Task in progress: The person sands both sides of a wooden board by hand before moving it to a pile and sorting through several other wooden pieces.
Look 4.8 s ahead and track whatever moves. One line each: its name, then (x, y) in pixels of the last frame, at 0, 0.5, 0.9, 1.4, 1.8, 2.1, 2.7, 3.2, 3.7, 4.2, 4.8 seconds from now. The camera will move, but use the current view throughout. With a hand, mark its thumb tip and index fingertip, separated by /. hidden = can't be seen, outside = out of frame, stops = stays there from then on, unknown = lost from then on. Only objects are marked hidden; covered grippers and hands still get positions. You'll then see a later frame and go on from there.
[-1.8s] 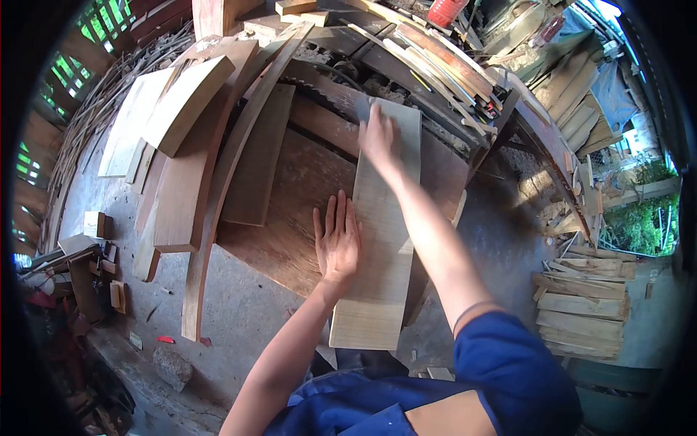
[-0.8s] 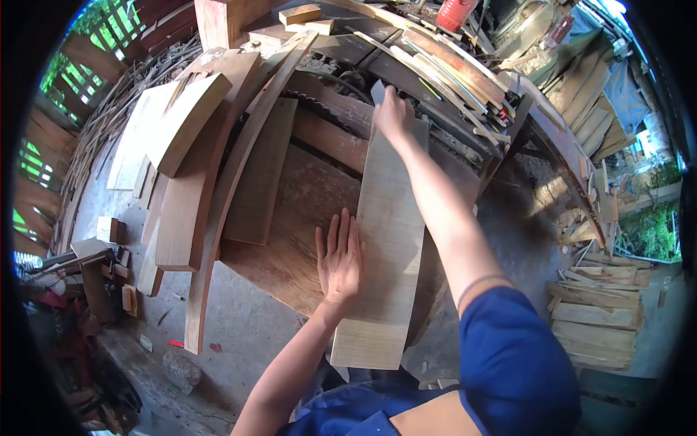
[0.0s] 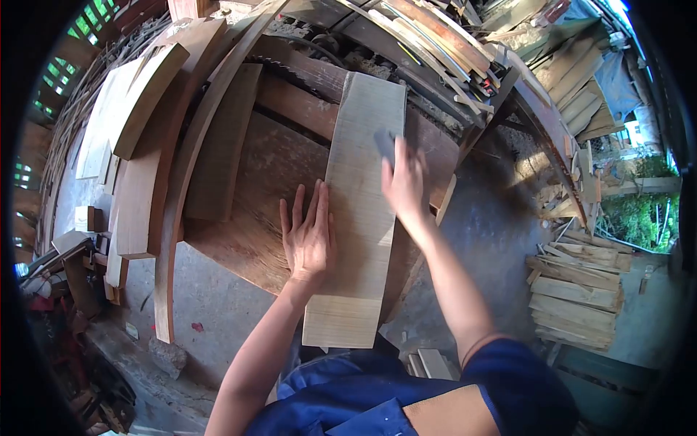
grey sanding block: (386, 146) (393, 119) (385, 69) (361, 105) (346, 214) (352, 94) (341, 116) (337, 252) (318, 269) (310, 262) (302, 312)
long pale wooden board: (357, 207) (360, 211) (361, 215) (358, 221) (359, 222) (355, 227) (354, 232) (346, 248) (344, 251) (339, 244) (330, 245)
left hand: (328, 216)/(323, 184) (328, 217)/(323, 184) (329, 217)/(323, 186) (325, 216)/(316, 190) (320, 217)/(311, 192) (320, 218)/(313, 193) (317, 222)/(312, 193) (281, 323)/(277, 317) (310, 328)/(317, 329) (318, 326)/(314, 327) (318, 338)/(322, 337)
right hand: (387, 161)/(397, 139) (393, 134)/(402, 116) (383, 86)/(394, 77) (361, 116)/(370, 104) (354, 225)/(361, 197) (353, 111)/(363, 102) (342, 133)/(351, 120) (341, 267)/(353, 249) (322, 287)/(333, 266) (311, 275)/(325, 256) (306, 324)/(311, 309)

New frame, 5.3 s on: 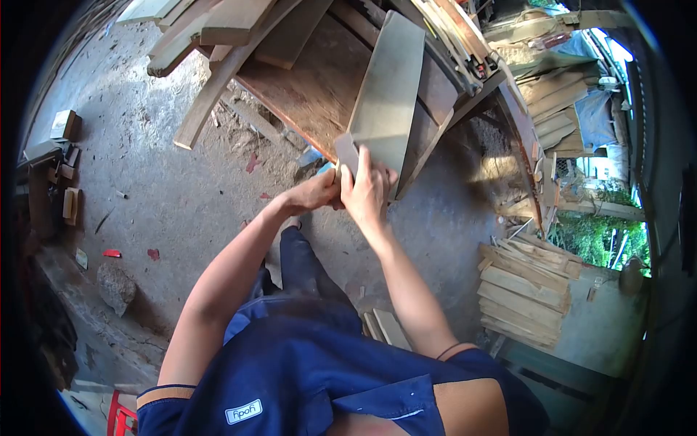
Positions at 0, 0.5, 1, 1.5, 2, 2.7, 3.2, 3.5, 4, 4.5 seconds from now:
grey sanding block: (347, 152) (356, 161) (371, 173) (383, 171) (395, 167) (403, 122) (405, 46) (394, 101) (391, 69) (397, 23)
long pale wooden board: (386, 98) (387, 103) (388, 102) (391, 102) (389, 102) (384, 96) (386, 95) (390, 87) (389, 79) (390, 77)
left hand: (347, 186)/(348, 186) (338, 166)/(347, 178) (341, 164)/(347, 172) (354, 165)/(343, 171) (354, 166)/(346, 176) (370, 99)/(364, 72) (368, 95)/(367, 71) stops
right hand: (346, 167)/(361, 148) (354, 176)/(371, 156) (371, 184)/(385, 163) (382, 186)/(396, 167) (390, 182)/(409, 162) (398, 138)/(415, 121) (401, 60)/(413, 52) (393, 115)/(405, 96) (391, 81)/(404, 62) (395, 33)/(406, 24)

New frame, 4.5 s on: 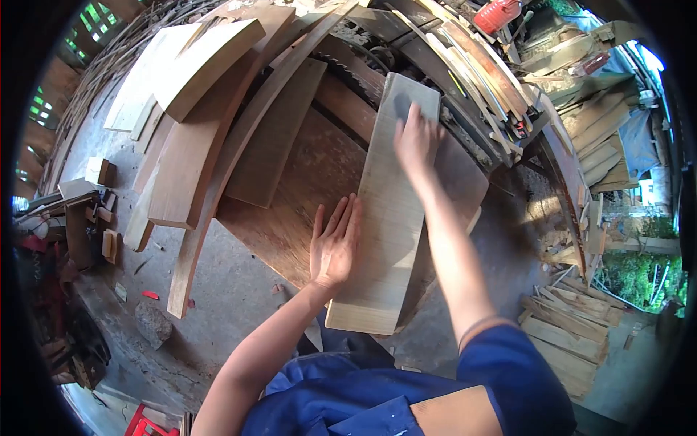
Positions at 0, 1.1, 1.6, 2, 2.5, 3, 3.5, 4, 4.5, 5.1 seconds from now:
grey sanding block: (402, 108) (431, 93) (430, 76) (402, 241) (441, 236) (446, 242) (446, 247) (443, 261) (429, 238) (438, 239)
long pale wooden board: (389, 204) (392, 203) (393, 204) (391, 215) (393, 226) (378, 228) (390, 229) (387, 235) (331, 187) (180, 63)
left hand: (356, 230)/(355, 200) (358, 230)/(360, 199) (356, 228)/(359, 198) (360, 232)/(360, 205) (348, 319)/(331, 297) (323, 310)/(319, 301) (333, 314)/(331, 291) (326, 305)/(318, 285) (217, 317)/(219, 278) (98, 122)/(104, 125)
right hand: (401, 123)/(415, 107) (429, 106)/(441, 94) (427, 91)/(436, 83) (402, 251)/(416, 232) (431, 243)/(447, 241) (436, 247)/(451, 244) (436, 255)/(451, 247) (434, 267)/(452, 255) (418, 251)/(441, 239) (428, 241)/(451, 236)

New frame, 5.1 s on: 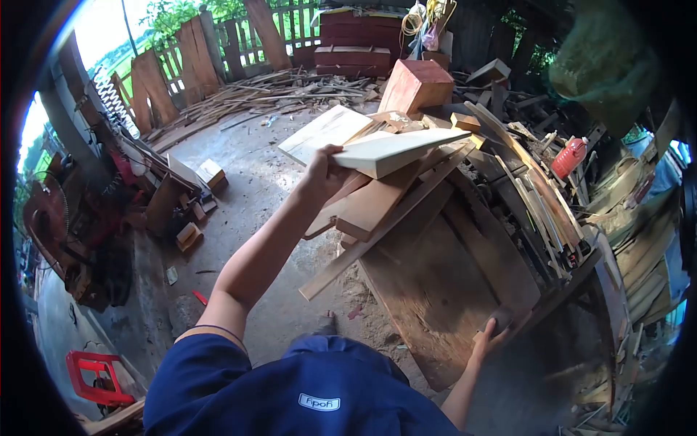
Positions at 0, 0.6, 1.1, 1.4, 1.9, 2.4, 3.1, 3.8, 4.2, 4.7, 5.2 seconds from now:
grey sanding block: (499, 322) (498, 327) (501, 333) (503, 332) (498, 331) (498, 329) (511, 336) (508, 282) (470, 306) (474, 283) (480, 275)
long pale wooden board: (394, 149) (374, 137) stops
short wide pale board with dark streaks: (323, 134) (323, 134) (323, 134) (324, 134) (313, 109) (424, 179) (473, 313) (468, 299) (472, 296) stops
left hand: (339, 145)/(340, 150) (339, 148)/(344, 152) (290, 154)/(290, 164) (302, 144)/(301, 152) (289, 124)/(291, 125) (356, 195)/(366, 195) (424, 342)/(422, 345) (451, 297)/(457, 276) (452, 293)/(453, 268) stops
right hand: (493, 319)/(508, 324) (490, 320)/(507, 334) (494, 322)/(506, 339) (494, 325)/(506, 344) (493, 323)/(507, 339) (494, 326)/(503, 333) (506, 339)/(515, 336) (503, 289)/(513, 284) (467, 314)/(482, 303) (469, 290)/(483, 281) (476, 282)/(491, 273)

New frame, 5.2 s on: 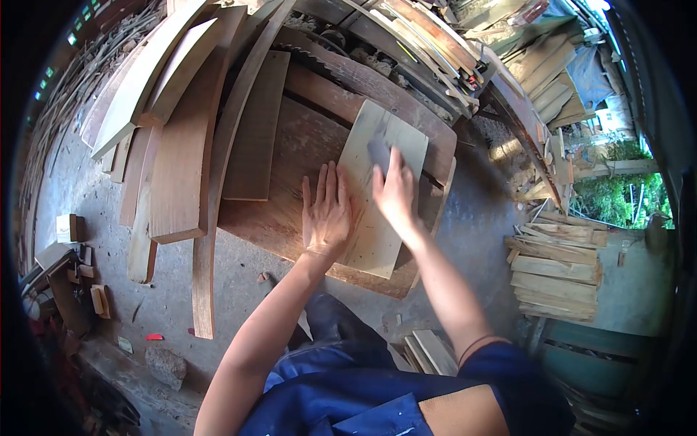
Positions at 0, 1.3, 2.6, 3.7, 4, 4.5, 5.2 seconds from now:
grey sanding block: (379, 154) (349, 159) (356, 142) (414, 115) (382, 245) (406, 198) (394, 235)
left hand: (351, 197)/(337, 166) (342, 231)/(322, 189) (345, 269)/(326, 196) (347, 204)/(337, 170) stops
right hand: (379, 166)/(394, 146) (349, 172)/(360, 144) (351, 158)/(368, 142) (409, 123)/(423, 114) (380, 261)/(396, 238) (397, 211)/(413, 191) (392, 250)/(409, 227)

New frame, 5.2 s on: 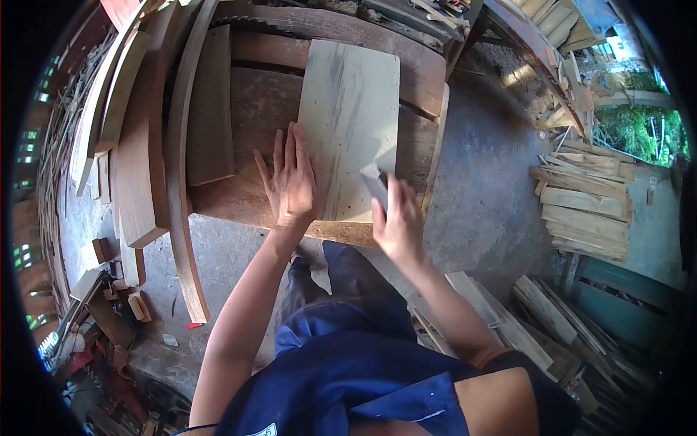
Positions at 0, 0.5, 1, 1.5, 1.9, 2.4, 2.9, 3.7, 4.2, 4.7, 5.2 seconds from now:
grey sanding block: (375, 183) (385, 152) (385, 63) (379, 32) (353, 137) (343, 166) (349, 116) (336, 138) (313, 131) (314, 142) (336, 81)
left hand: (314, 158)/(295, 125) (315, 158)/(295, 126) (314, 157)/(295, 124) (315, 157)/(293, 125) (312, 155)/(290, 125) (310, 149)/(293, 120) (307, 150)/(291, 123) (304, 151)/(291, 121) (298, 151)/(287, 120) (301, 158)/(278, 123) (308, 151)/(303, 122)
right hand: (377, 201)/(391, 171) (381, 165)/(396, 139) (383, 77)/(395, 64) (374, 43)/(385, 32) (358, 154)/(368, 123) (354, 171)/(361, 140) (359, 132)/(364, 104) (345, 153)/(350, 124) (331, 148)/(330, 116) (326, 165)/(330, 135) (343, 102)/(347, 79)

